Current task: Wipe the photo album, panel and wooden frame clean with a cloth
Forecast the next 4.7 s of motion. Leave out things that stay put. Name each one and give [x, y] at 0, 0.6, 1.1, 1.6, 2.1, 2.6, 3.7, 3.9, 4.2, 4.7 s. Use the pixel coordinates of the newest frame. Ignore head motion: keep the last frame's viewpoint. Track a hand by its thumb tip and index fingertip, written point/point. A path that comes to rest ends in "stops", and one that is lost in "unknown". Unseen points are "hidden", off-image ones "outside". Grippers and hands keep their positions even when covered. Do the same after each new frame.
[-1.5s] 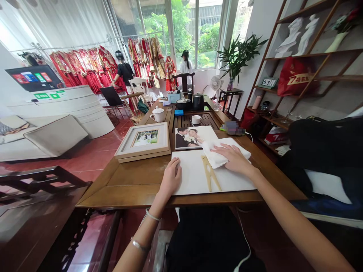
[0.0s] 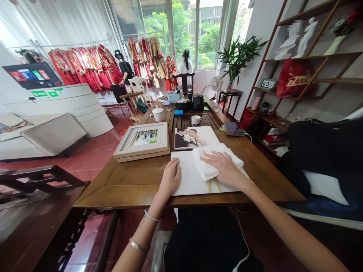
white cloth: [216, 162] [223, 175] [208, 159] [219, 184] [212, 159] [214, 187] [210, 189] [212, 184] [202, 162] [192, 161]
left hand: [179, 167]/[181, 161] [179, 167]/[181, 161] [179, 167]/[182, 161] [179, 167]/[181, 161] [179, 167]/[181, 161] [179, 168]/[181, 161] [177, 166]/[181, 161] [177, 166]/[182, 161] [176, 167]/[181, 161] [174, 162]/[172, 153]
right hand: [221, 174]/[201, 160] [233, 186]/[209, 176] [211, 168]/[194, 155] [230, 200]/[201, 186] [213, 169]/[197, 155] [227, 201]/[198, 190] [230, 206]/[196, 195] [229, 199]/[199, 193] [211, 172]/[191, 165] [197, 171]/[179, 165]

